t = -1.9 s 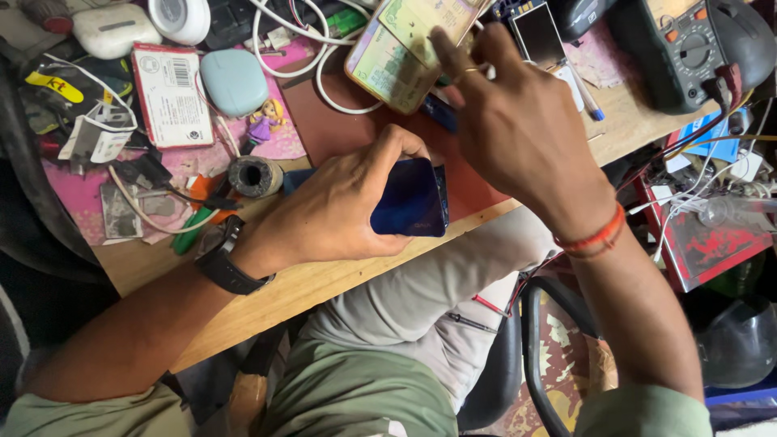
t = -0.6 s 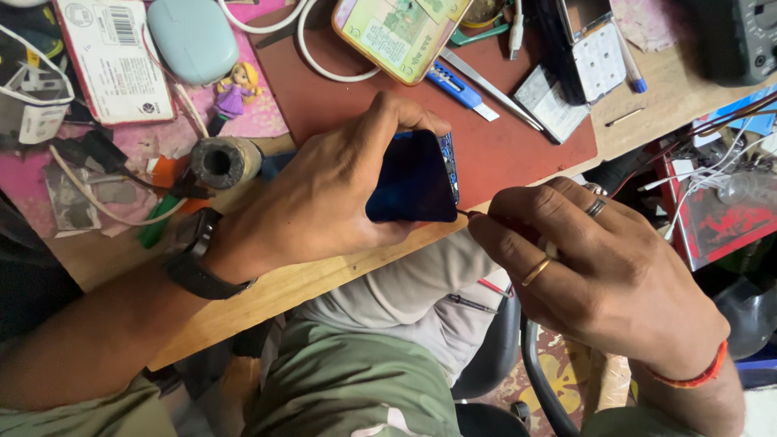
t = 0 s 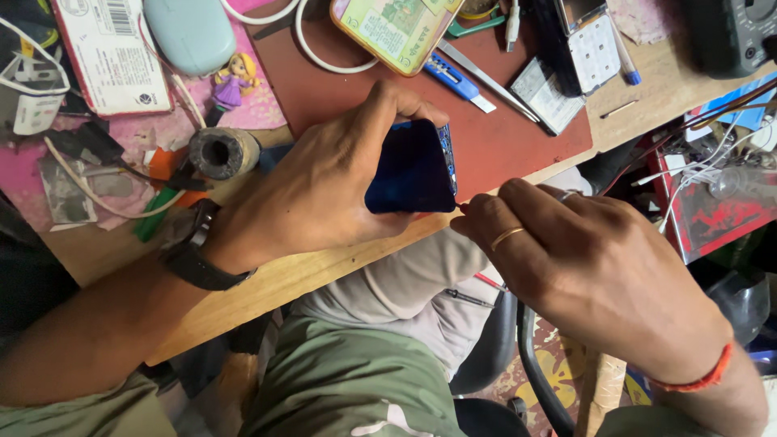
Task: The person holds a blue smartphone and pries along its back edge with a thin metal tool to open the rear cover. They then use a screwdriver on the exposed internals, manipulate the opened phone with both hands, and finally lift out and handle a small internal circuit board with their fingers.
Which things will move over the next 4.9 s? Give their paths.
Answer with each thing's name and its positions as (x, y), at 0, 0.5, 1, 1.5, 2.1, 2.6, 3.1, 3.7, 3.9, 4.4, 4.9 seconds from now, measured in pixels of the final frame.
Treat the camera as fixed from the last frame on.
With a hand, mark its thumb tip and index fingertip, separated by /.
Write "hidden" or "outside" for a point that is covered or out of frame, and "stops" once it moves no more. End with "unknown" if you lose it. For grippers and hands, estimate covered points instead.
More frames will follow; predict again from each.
red-handled screwdriver: (469, 208) (474, 207) (479, 206) (485, 209) (494, 213) (492, 208) (533, 232) (445, 211) (481, 208) (459, 247) (453, 225)
left hand: (430, 218)/(428, 109) (437, 222)/(426, 103) (439, 217)/(430, 99) (433, 214)/(430, 106) (438, 218)/(428, 96) (434, 214)/(431, 102) (428, 216)/(427, 79) (425, 214)/(426, 105) (420, 212)/(424, 96) (423, 212)/(427, 100) (424, 216)/(422, 105)
right hand: (496, 244)/(478, 201) (522, 239)/(511, 205) (505, 240)/(522, 192) (541, 261)/(493, 194) (499, 253)/(494, 168) (543, 259)/(505, 207) (492, 208)/(489, 186) (460, 212)/(467, 170) (484, 213)/(477, 183) (458, 216)/(460, 188) (459, 216)/(465, 173)

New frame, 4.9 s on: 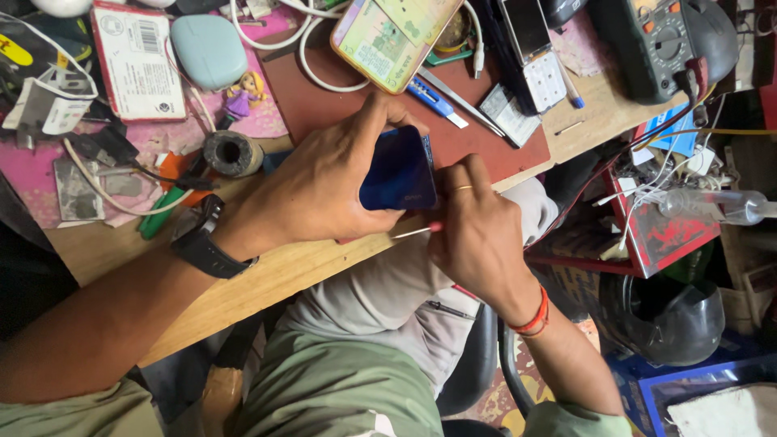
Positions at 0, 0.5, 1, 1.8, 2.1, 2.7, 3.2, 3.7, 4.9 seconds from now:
red-handled screwdriver: (435, 227) (436, 34) outside (492, 142) (480, 142) (462, 173) (445, 167) (461, 152) (420, 182)
left hand: (410, 214)/(409, 116) (420, 216)/(407, 115) (417, 219)/(409, 115) (400, 222)/(405, 128) (399, 221)/(400, 128) (406, 215)/(408, 123) (400, 213)/(405, 119) (404, 214)/(402, 121) (400, 220)/(397, 127)
right hand: (440, 220)/(445, 180) (443, 32)/(437, 9) (474, 16)/outside (500, 172)/(480, 141) (495, 182)/(469, 141) (453, 185)/(476, 161) (448, 180)/(468, 163) (449, 175)/(458, 138) (433, 167)/(423, 127)

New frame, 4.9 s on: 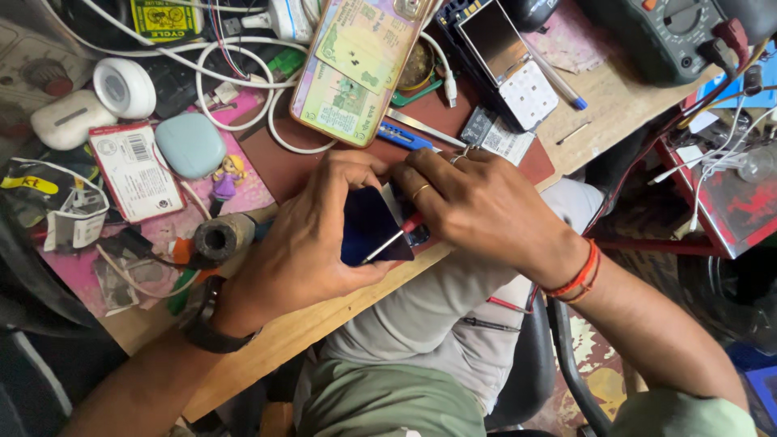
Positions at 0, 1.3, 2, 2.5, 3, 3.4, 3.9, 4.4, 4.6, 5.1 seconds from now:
blue smartphone: (370, 226) (376, 240) stops
red-handled screwdriver: (412, 223) (460, 238) (452, 233) (456, 248) (461, 241) (477, 177) (469, 221) (454, 226) (449, 227) (486, 208)
left hand: (397, 266)/(371, 181) (381, 285)/(384, 199) (384, 284)/(390, 198) (386, 284)/(385, 199) stops
right hand: (424, 205)/(405, 168) (448, 210)/(413, 195) (449, 195)/(426, 175) (454, 217)/(413, 193) (438, 199)/(418, 173) (482, 211)/(475, 171) (499, 259)/(445, 226) (476, 260)/(435, 234) (470, 256)/(433, 230) (479, 263)/(469, 245)

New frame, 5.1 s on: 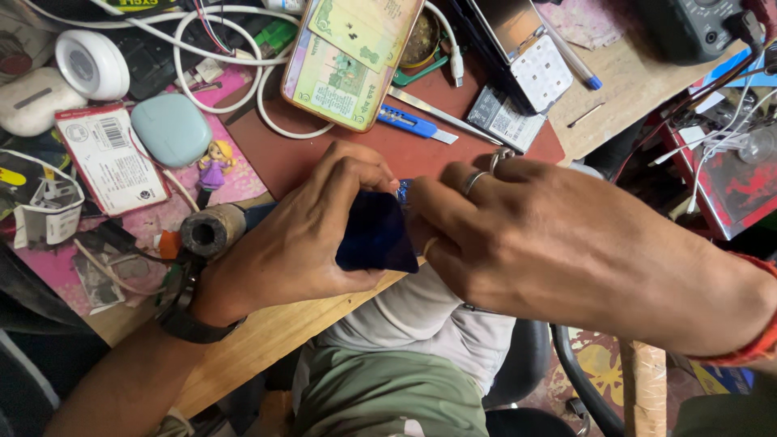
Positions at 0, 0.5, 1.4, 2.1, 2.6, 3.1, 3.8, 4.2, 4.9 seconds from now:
red-handled screwdriver: (495, 193) (533, 172) (429, 261) (440, 244) (395, 55) (488, 52) (494, 185) (486, 171) (443, 181)
metal tweezers: (442, 115) (442, 115) (442, 115) (442, 115) (442, 115) (442, 115) (442, 115) (442, 115) (467, 172)
left hand: (389, 277)/(388, 187) (385, 274)/(383, 185) (383, 266)/(379, 181) (384, 265)/(377, 175) (384, 263)/(383, 178) stops
right hand: (485, 251)/(475, 232) (518, 212)/(490, 169) (427, 213)/(420, 187) (428, 198)/(408, 169) (369, 22)/outside (500, 84)/(481, 39) (509, 211)/(463, 183) (499, 188)/(485, 160) (454, 139)/(450, 111)

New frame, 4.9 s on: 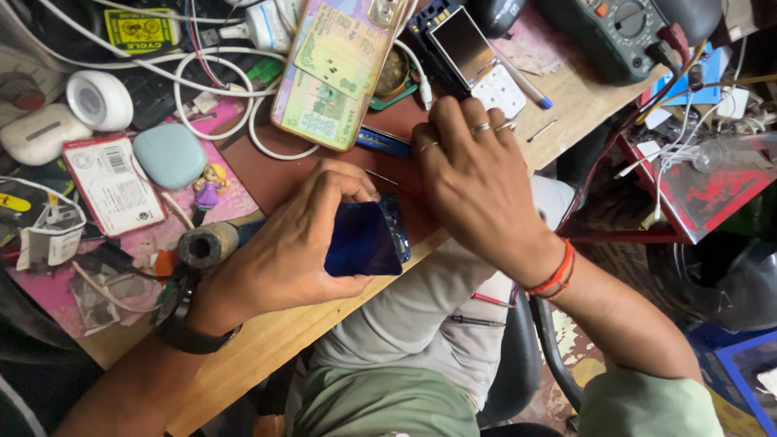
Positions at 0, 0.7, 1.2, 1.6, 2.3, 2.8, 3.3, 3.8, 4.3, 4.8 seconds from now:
metal tweezers: (439, 185) (459, 227) (437, 239) (429, 239) (429, 232) (437, 241) (430, 239) (431, 235) (447, 228) (437, 236)
left hand: (369, 276)/(364, 194) (377, 283)/(370, 197) (375, 294)/(373, 200) stops
right hand: (428, 158)/(423, 133) (473, 228)/(493, 207) (448, 259)/(452, 245) (439, 263)/(448, 250) (451, 255)/(452, 244) (461, 260)/(460, 256) (452, 255)/(456, 251) (454, 253)/(456, 245) (473, 250)/(474, 241) (451, 249)/(456, 234)

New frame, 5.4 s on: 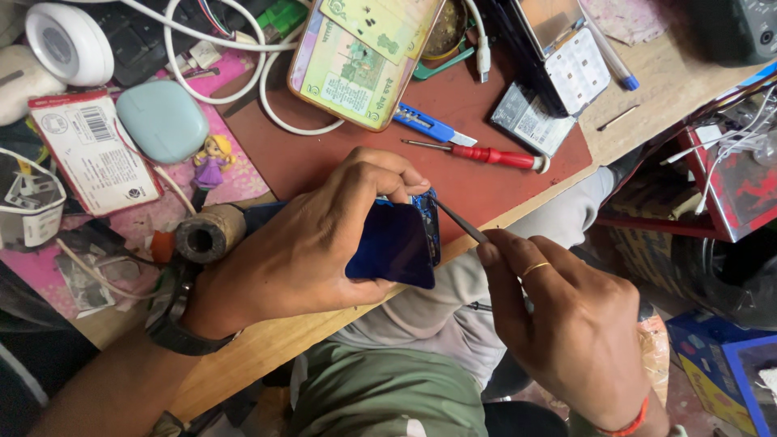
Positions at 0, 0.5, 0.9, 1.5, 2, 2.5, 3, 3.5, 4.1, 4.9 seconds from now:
red-handled screwdriver: (483, 154) (483, 154) (483, 154) (483, 154) (476, 157) (515, 152) (500, 235) (485, 212) (470, 192) (482, 205)
metal tweezers: (475, 234) (474, 228) (461, 228) (511, 225) (449, 163) (468, 182) stops
left hand: (398, 287)/(403, 195) (394, 285)/(404, 193) (400, 281)/(405, 187) (407, 282)/(408, 189) stops
right hand: (487, 254)/(492, 236) (482, 251)/(496, 228) (472, 248)/(485, 234) (508, 240)/(512, 209) (498, 165)/(504, 145) (534, 166)/(552, 150) (524, 263)/(502, 230) (498, 220)/(503, 196) (492, 181)/(495, 149) (506, 218)/(496, 206)

